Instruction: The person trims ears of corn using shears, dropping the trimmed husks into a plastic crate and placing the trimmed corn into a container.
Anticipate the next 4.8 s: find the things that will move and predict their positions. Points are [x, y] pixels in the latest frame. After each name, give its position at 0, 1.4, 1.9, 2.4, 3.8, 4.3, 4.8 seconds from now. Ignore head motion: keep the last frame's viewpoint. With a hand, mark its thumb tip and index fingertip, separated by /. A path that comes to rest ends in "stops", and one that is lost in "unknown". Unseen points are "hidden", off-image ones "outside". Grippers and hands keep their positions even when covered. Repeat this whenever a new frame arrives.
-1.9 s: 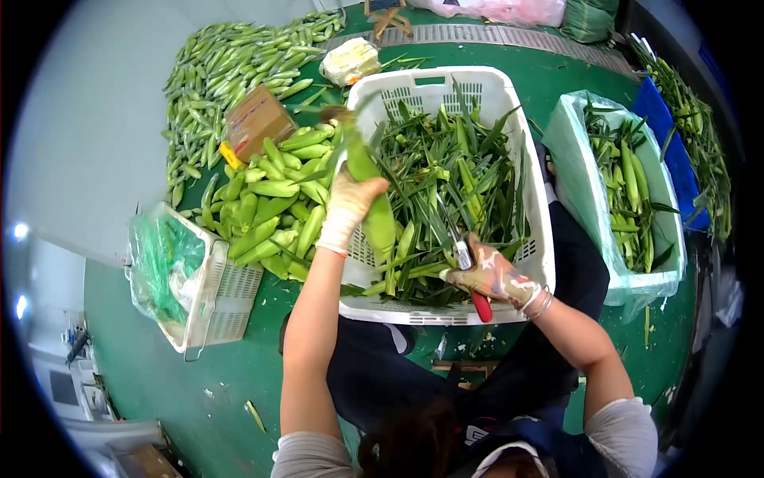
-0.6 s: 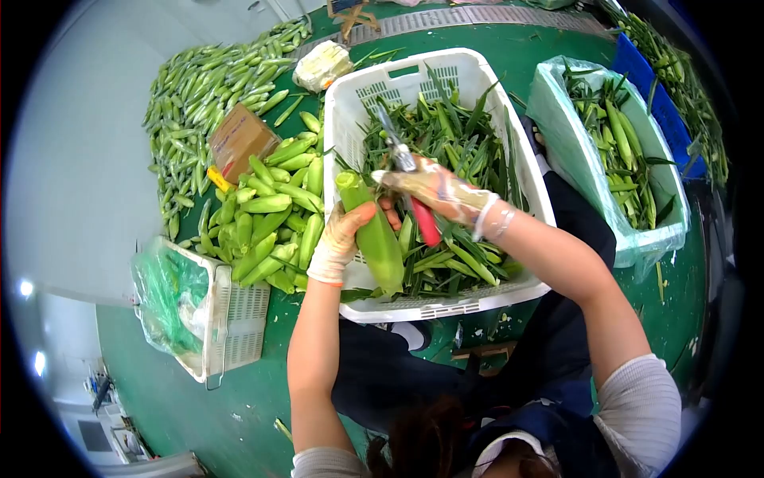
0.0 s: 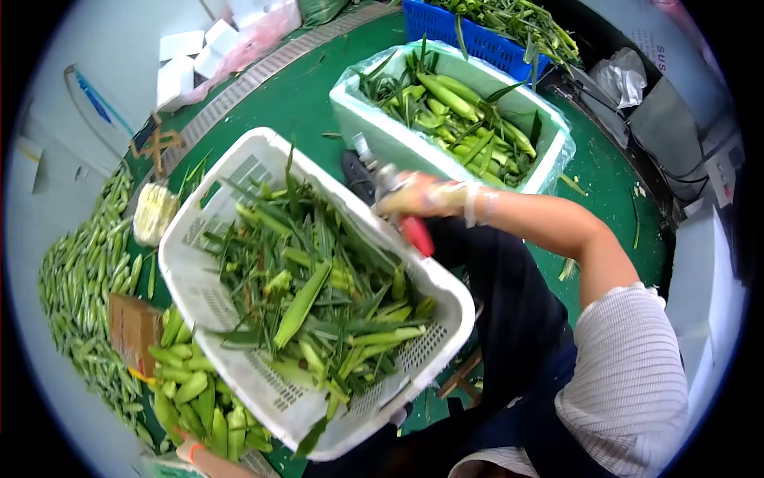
red-handled pruning shears: [389, 191] [394, 335] [321, 349] [318, 368] [434, 308] [567, 156] [537, 170]
foam box with green plastic liner: [454, 119] [454, 119] [454, 119] [454, 119] [454, 119] [458, 134] [473, 127]
ear of corn in green husk: [449, 97] [275, 312] [284, 353] [304, 371] [196, 405] hidden hidden
left hand: [171, 423]/[188, 446] [293, 334]/[272, 315] [295, 418]/[282, 386] [265, 433]/[306, 392] [194, 445]/[186, 421] [170, 368]/[178, 364] [536, 211]/[525, 201]
right hand: [373, 217]/[389, 212] [406, 366]/[386, 318] [337, 379]/[346, 360] [336, 403]/[325, 380] [419, 338]/[420, 311] [565, 161]/[563, 146] [550, 177]/[546, 164]

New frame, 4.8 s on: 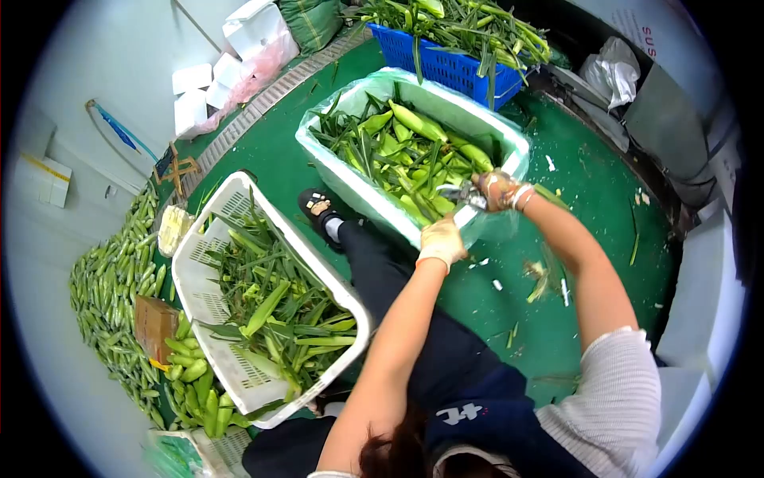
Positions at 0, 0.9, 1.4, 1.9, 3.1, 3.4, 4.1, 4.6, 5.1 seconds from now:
red-handled pruning shears: [468, 195] [527, 207] [485, 232] [268, 301] [246, 317] [276, 326] [241, 310] [254, 304] [254, 310]
foam box with green plastic liner: [412, 155] [452, 225] stops
long ear of corn in green husk: [475, 155] [515, 210] [437, 232] [206, 339] [207, 354] [192, 360] [209, 343] [205, 347] [212, 345]
left hand: [457, 239]/[448, 229] [412, 318]/[409, 298] [287, 327]/[288, 320] [173, 351]/[180, 344] [167, 361]/[178, 349] [157, 375]/[172, 375] [181, 364]/[190, 357] [186, 372]/[189, 363] [179, 372]/[182, 362]
right hand: [484, 201]/[479, 188] [527, 216]/[533, 213] [469, 259]/[472, 235] [261, 332]/[270, 311] [237, 342]/[245, 331] [260, 349]/[265, 325] [232, 329]/[230, 324] [238, 314]/[244, 312] [244, 323]/[245, 311]

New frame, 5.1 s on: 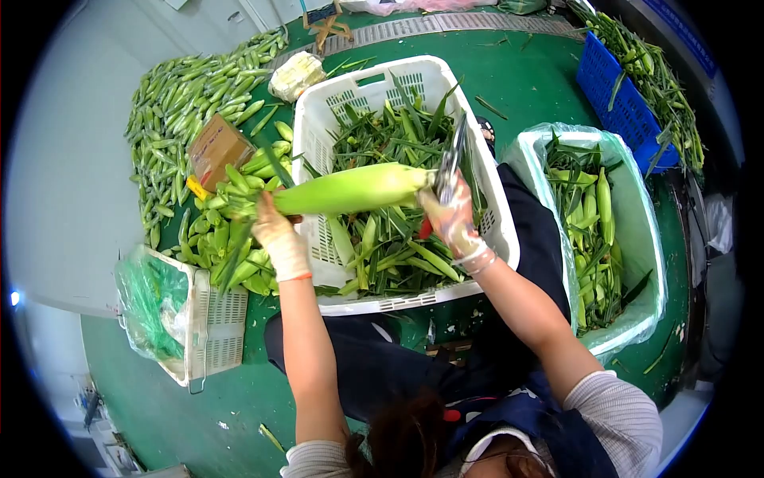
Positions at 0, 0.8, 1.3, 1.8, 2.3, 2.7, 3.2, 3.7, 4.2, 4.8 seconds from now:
red-handled pruning shears: [445, 183] [418, 265] [443, 222] [601, 199] [610, 210] [546, 203] [418, 192] [447, 216] [461, 195] [427, 223]
long ear of corn in green husk: [352, 190] [388, 242] [377, 253] [228, 206] hidden hidden hidden hidden hidden hidden
ear of corn in green husk: [604, 206] [604, 206] [604, 206] [604, 206] [600, 197] [487, 136] [336, 201] [343, 218] [383, 163] [362, 219]
left hand: [264, 199]/[273, 190] [394, 220]/[387, 201] [399, 240]/[385, 222] [212, 218]/[201, 222] [252, 130]/[259, 130] [502, 167]/[497, 150] [340, 209]/[339, 173] [353, 238]/[363, 209] [360, 179]/[339, 162] [376, 216]/[361, 193]
right hand: [422, 188]/[430, 177] [400, 285]/[414, 251] [439, 246]/[446, 244] [586, 209]/[590, 210] [599, 215]/[613, 217] [534, 216]/[559, 186] [412, 228]/[421, 169] [450, 236]/[462, 218] [430, 208]/[433, 198] [414, 252]/[420, 216]

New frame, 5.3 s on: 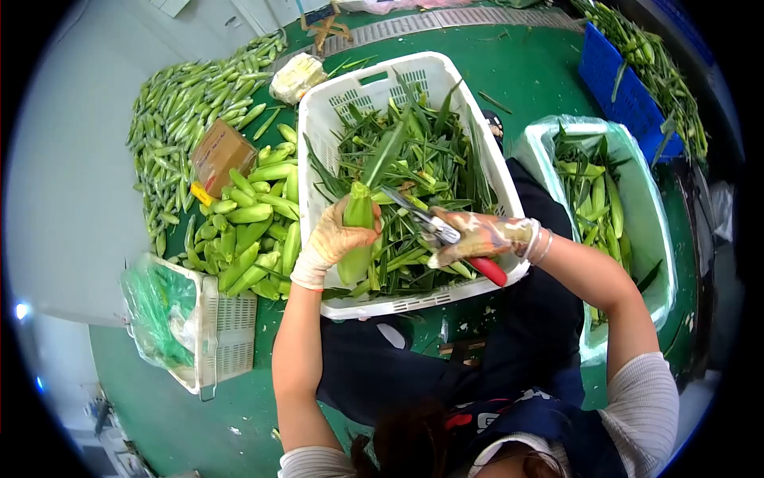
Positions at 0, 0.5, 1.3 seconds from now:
red-handled pruning shears: [442, 229] [611, 190] [633, 187]
ear of corn in green husk: [357, 233] [238, 210] hidden
ear of corn in green husk: [615, 206] [615, 206] [610, 167]
left hand: [375, 236]/[374, 212] [238, 221]/[211, 226] [394, 146]/[394, 146]
right hand: [434, 266]/[437, 243] [594, 197]/[599, 200] [630, 176]/[626, 177]

